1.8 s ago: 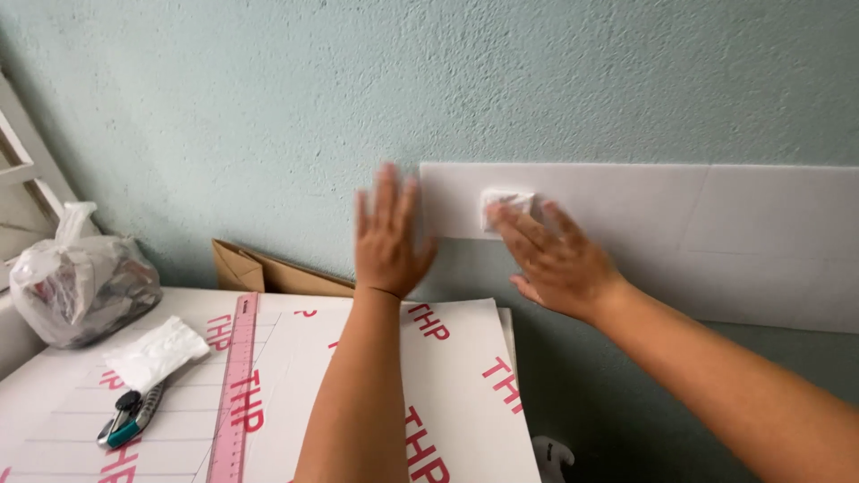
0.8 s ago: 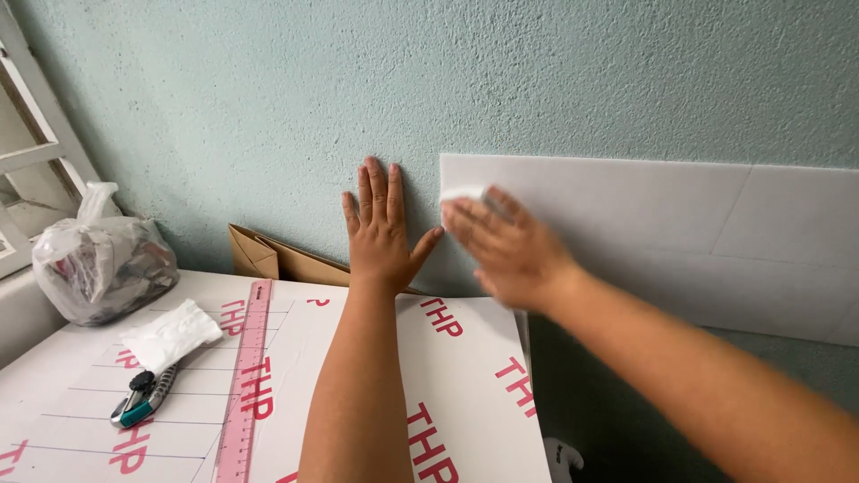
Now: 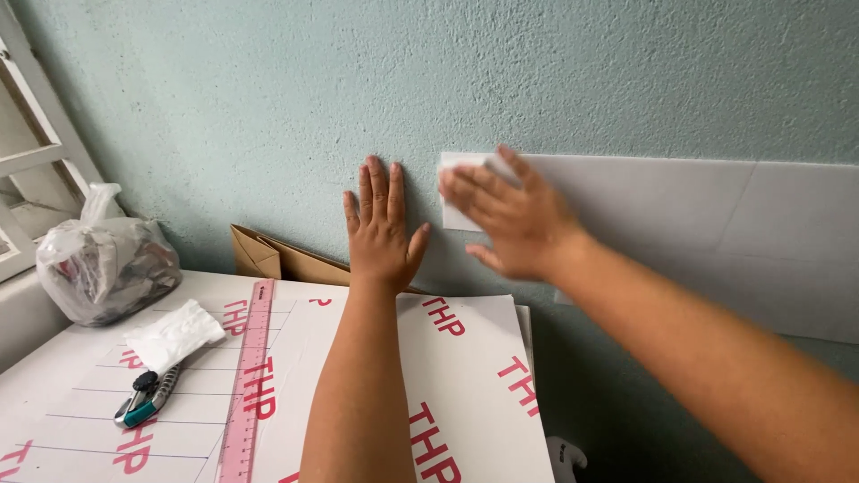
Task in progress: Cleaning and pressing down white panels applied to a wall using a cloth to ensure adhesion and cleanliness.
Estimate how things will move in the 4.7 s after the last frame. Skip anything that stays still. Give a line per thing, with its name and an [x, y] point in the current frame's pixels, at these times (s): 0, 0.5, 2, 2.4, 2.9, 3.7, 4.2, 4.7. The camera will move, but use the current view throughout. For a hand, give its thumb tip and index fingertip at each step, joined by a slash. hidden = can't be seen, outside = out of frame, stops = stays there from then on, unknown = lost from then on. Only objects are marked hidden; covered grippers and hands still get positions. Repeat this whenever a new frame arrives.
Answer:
small folded white cloth: [463, 176] [467, 210] [771, 212] [753, 177] [617, 168] [457, 154] [634, 202] [713, 231]
left hand: [430, 222]/[395, 168] [440, 220]/[393, 163] [445, 224]/[444, 178] [445, 227]/[439, 179] [450, 225]/[431, 171] [452, 232]/[425, 169] [437, 226]/[439, 177] [438, 223]/[440, 175]
right hand: [465, 250]/[447, 189] [474, 287]/[450, 223] [744, 321]/[739, 219] [711, 293]/[719, 182] [595, 277]/[590, 180] [447, 254]/[436, 164] [621, 298]/[613, 211] [688, 327]/[685, 242]

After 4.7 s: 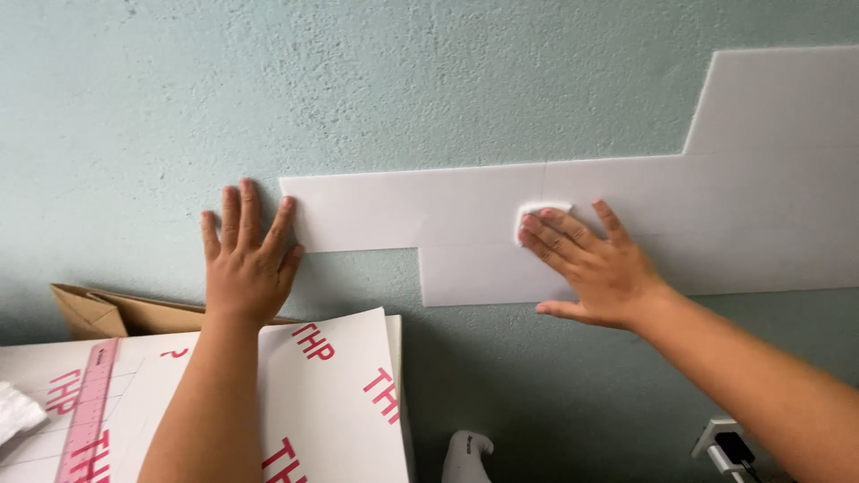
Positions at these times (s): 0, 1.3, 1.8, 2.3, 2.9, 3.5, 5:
small folded white cloth: [542, 221] [314, 227] [346, 222] [561, 205] [424, 182] [305, 183] [517, 225]
left hand: [299, 248]/[291, 200] [282, 253]/[267, 193] [290, 254]/[263, 192] [308, 250]/[295, 203] [303, 247]/[286, 198] [305, 251]/[279, 198] [298, 252]/[280, 197]
right hand: [538, 308]/[522, 234] [332, 308]/[295, 244] [361, 317]/[327, 240] [555, 294]/[540, 215] [430, 273]/[404, 195] [320, 282]/[285, 195] [511, 308]/[497, 232]

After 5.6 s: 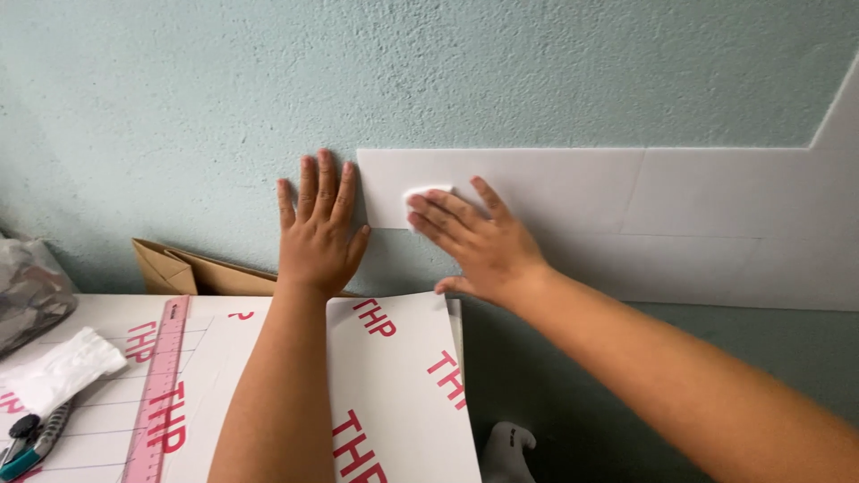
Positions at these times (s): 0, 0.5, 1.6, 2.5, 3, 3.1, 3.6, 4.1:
small folded white cloth: [428, 204] [380, 203] [643, 214] [519, 157] [390, 159] [383, 160] [381, 165] [537, 216]
left hand: [366, 225]/[350, 166] [347, 235]/[351, 167] [361, 230]/[344, 164] [396, 221]/[345, 163] [378, 222]/[351, 164] [383, 225]/[351, 165] [382, 228]/[347, 164] [376, 228]/[351, 167]
right hand: [433, 292]/[410, 215] [390, 294]/[363, 217] [626, 294]/[618, 222] [507, 252]/[498, 170] [393, 259]/[373, 172] [388, 259]/[365, 171] [387, 264]/[366, 179] [535, 304]/[518, 226]

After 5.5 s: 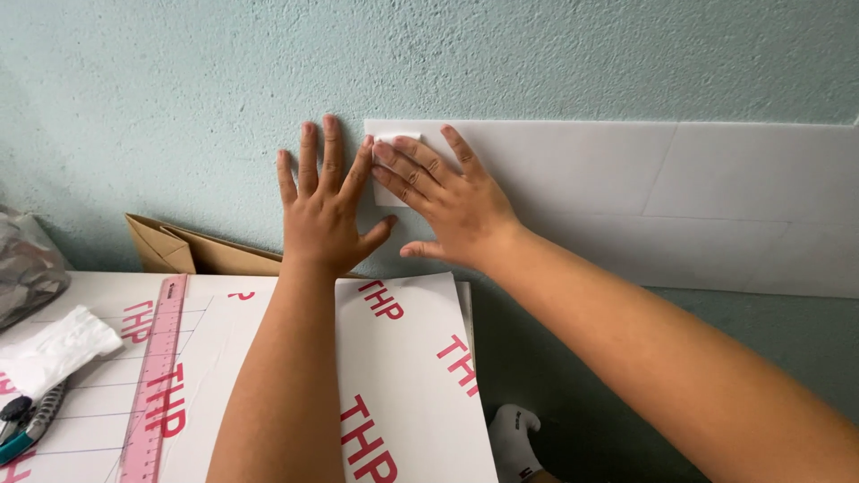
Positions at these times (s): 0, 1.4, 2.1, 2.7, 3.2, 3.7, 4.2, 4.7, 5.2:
small folded white cloth: [396, 149] [495, 132] [402, 145] [402, 168] [413, 182] [402, 167] [393, 145] [390, 189] [383, 183]
left hand: [391, 219]/[371, 140] [393, 224]/[342, 136] [409, 230]/[404, 153] [409, 254]/[408, 184] [413, 236]/[410, 178] [406, 190]/[398, 152] [452, 183]/[372, 114] [452, 163]/[357, 191] [420, 140]/[346, 190]
right hand: [398, 254]/[373, 166] [478, 243]/[464, 141] [398, 259]/[387, 173] [414, 269]/[397, 186] [624, 242]/[613, 190] [698, 232]/[703, 166] stops

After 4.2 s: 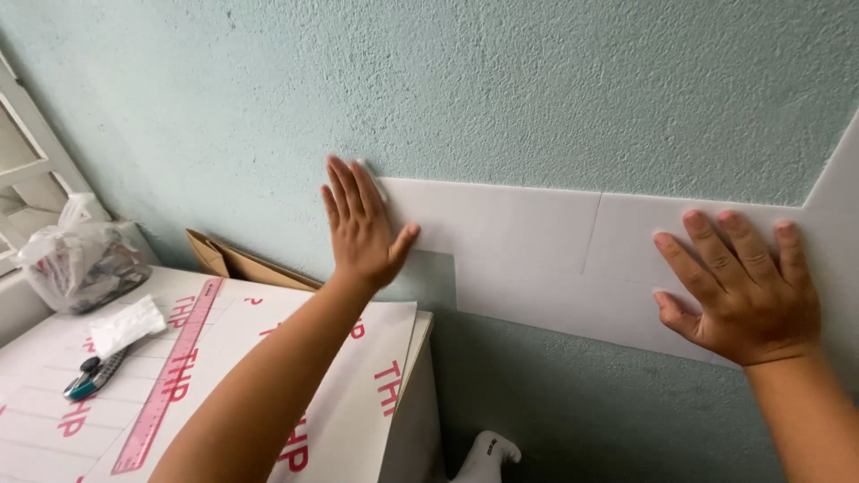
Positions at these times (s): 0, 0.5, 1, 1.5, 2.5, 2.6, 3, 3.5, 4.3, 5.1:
small folded white cloth: [368, 192] [371, 226] [365, 220] [369, 194] [603, 205] [597, 206] [376, 221] [477, 235] [652, 226] [812, 252]
left hand: [419, 226]/[352, 165] [423, 207]/[349, 224] [392, 188]/[339, 223] [406, 171]/[335, 186] [700, 245]/[579, 192] [685, 261]/[585, 196] [416, 201]/[354, 223] [573, 240]/[471, 227] [711, 320]/[684, 223] [738, 334]/[855, 267]
right hand: [657, 295]/[660, 233] [654, 295]/[660, 232] [656, 293]/[658, 231] [656, 296]/[659, 233] [660, 296]/[667, 237] [657, 297]/[665, 238] [663, 295]/[665, 237] [658, 296]/[666, 240] [804, 320]/outside [748, 351]/[782, 268]

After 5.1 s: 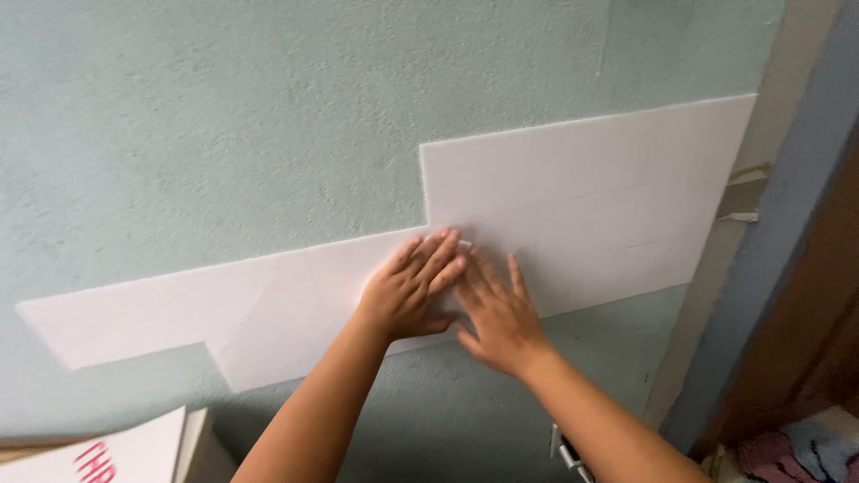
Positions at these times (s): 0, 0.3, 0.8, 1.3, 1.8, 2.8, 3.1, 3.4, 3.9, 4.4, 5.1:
small folded white cloth: [459, 248] [458, 245] [593, 209] [599, 199] [615, 183] [527, 293] [627, 261] [636, 233] [596, 129] [456, 146] [466, 293]
left hand: [449, 317]/[469, 253] [436, 306]/[446, 256] [372, 311]/[325, 258] [340, 298]/[243, 284] stops
right hand: [457, 326]/[446, 264] [455, 302]/[452, 270] [583, 234]/[591, 207] [569, 222]/[616, 188] [581, 203]/[632, 168] [492, 327]/[533, 282] [616, 261]/[656, 264] [619, 234]/[664, 222] [548, 164]/[621, 112] [399, 224]/[468, 132] [435, 348]/[465, 287]

